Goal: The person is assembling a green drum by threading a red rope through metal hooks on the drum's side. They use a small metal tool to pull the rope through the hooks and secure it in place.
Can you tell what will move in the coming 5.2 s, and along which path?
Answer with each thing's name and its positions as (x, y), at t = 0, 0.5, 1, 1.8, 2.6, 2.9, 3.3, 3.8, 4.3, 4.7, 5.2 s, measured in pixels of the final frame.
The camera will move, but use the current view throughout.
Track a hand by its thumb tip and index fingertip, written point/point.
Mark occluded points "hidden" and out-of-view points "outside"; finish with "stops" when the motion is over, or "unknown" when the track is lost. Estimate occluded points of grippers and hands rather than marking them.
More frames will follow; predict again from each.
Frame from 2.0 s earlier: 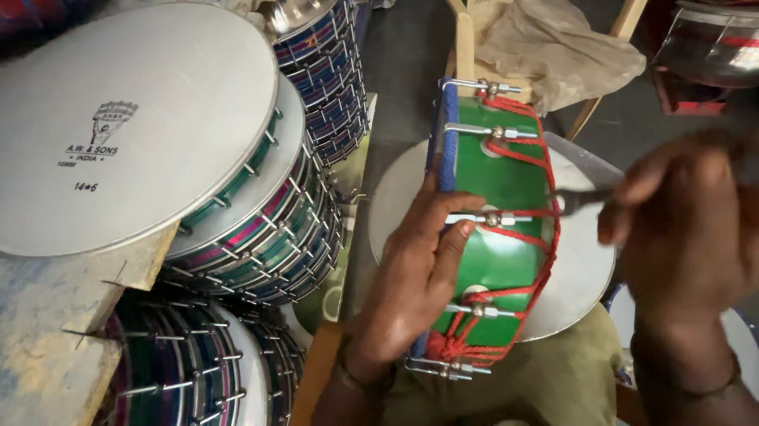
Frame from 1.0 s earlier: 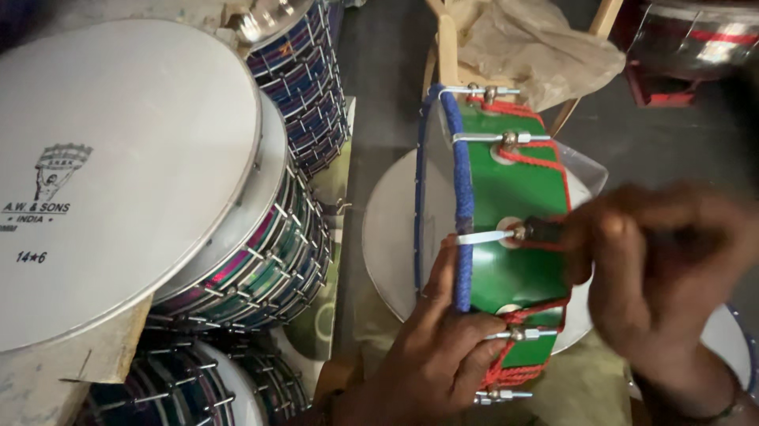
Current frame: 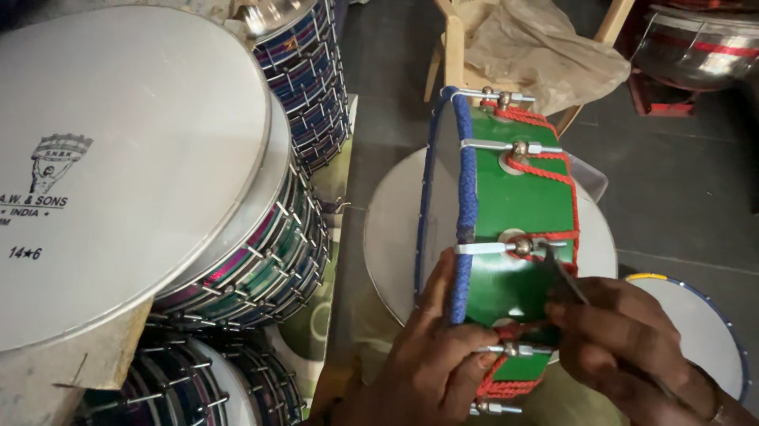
green drum with red rope: (500, 251) (495, 247) (496, 256) (492, 235) (491, 247) (495, 254) (495, 245) (488, 246) (485, 251) (488, 235) (497, 247)
small metal wrench: (575, 291) (553, 240) (600, 248) (576, 268) (560, 186) (573, 215) (557, 250) (555, 196) (575, 353) (542, 354) (573, 302)
left hand: (486, 352)/(490, 337) (476, 340)/(480, 332) (470, 338)/(476, 323) (468, 338)/(474, 330) (472, 336)/(472, 325) (468, 336)/(472, 320) (477, 341)/(477, 326) (470, 333)/(470, 317) (464, 330)/(466, 316) (472, 330)/(473, 310) (474, 336)/(476, 317)
right hand: (586, 366)/(625, 367) (601, 212)/(622, 193) (658, 260)/(634, 241) (594, 317)/(590, 290) (559, 152)/(581, 134) (656, 177)/(650, 160) (587, 272)/(580, 269) (566, 148)/(595, 130) (609, 386)/(617, 392) (565, 410)/(563, 385) (570, 302)/(590, 274)

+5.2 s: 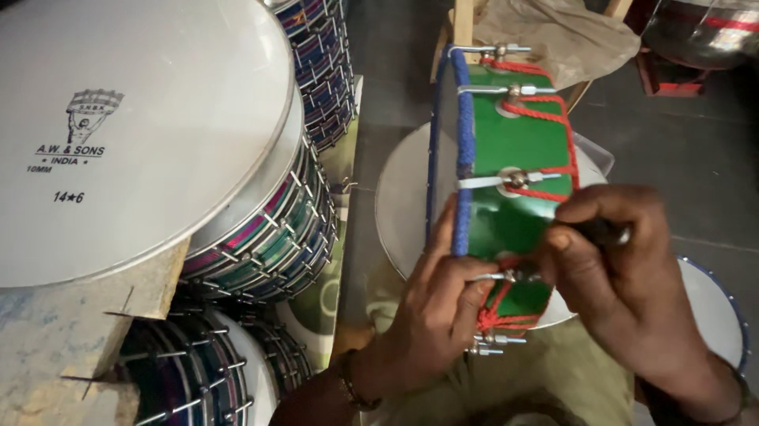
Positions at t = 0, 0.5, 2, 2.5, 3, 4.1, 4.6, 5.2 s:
green drum with red rope: (504, 195) (502, 188) (499, 160) (516, 154) (507, 155) (502, 163) (494, 146) (504, 149)
small metal wrench: (575, 243) (543, 300) (638, 208) (547, 252) (552, 271) (598, 223) (534, 236) (568, 216)
left hand: (483, 278)/(484, 262) (473, 271)/(479, 255) (498, 240)/(495, 222) (494, 238)/(491, 218) (501, 247)/(489, 214) (489, 234)/(484, 218) (480, 232)/(479, 210) (477, 223)/(484, 201)
right hand: (572, 242)/(591, 215) (572, 378)/(557, 339) (716, 196)/(729, 175) (562, 283)/(563, 275) (578, 307)/(553, 292) (621, 211)/(657, 185) (545, 278)/(547, 270) (532, 207)/(546, 177)

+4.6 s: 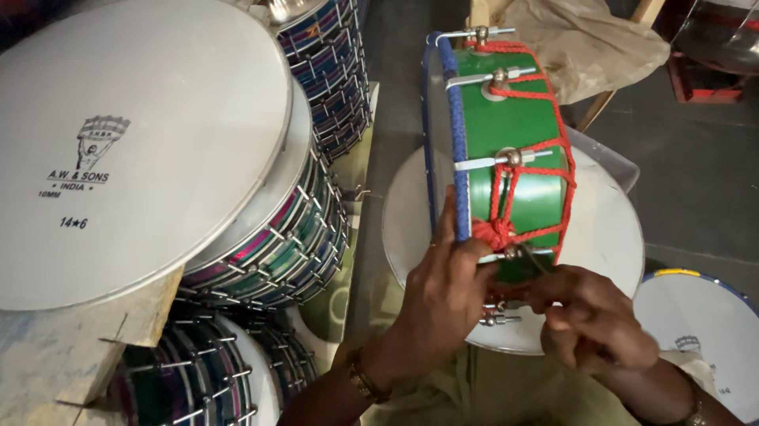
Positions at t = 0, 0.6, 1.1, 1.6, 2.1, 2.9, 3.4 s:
green drum with red rope: (502, 174) (511, 179) (515, 212) (549, 235) (539, 227) (523, 219) (525, 204)
small metal wrench: (543, 269) (577, 256) (686, 292) (635, 298) (601, 263) (653, 308) (622, 280)
left hand: (485, 263)/(484, 241) (481, 254)/(488, 233) (473, 171)/(472, 163) (528, 162)/(525, 150) (516, 189)/(528, 140) (488, 156)/(489, 114) (492, 149)/(490, 108)
right hand: (555, 314)/(556, 306) (538, 243)/(554, 212) outside (675, 336)/(728, 319) (595, 311)/(616, 309) (711, 341)/(738, 314) (637, 293)/(627, 275)

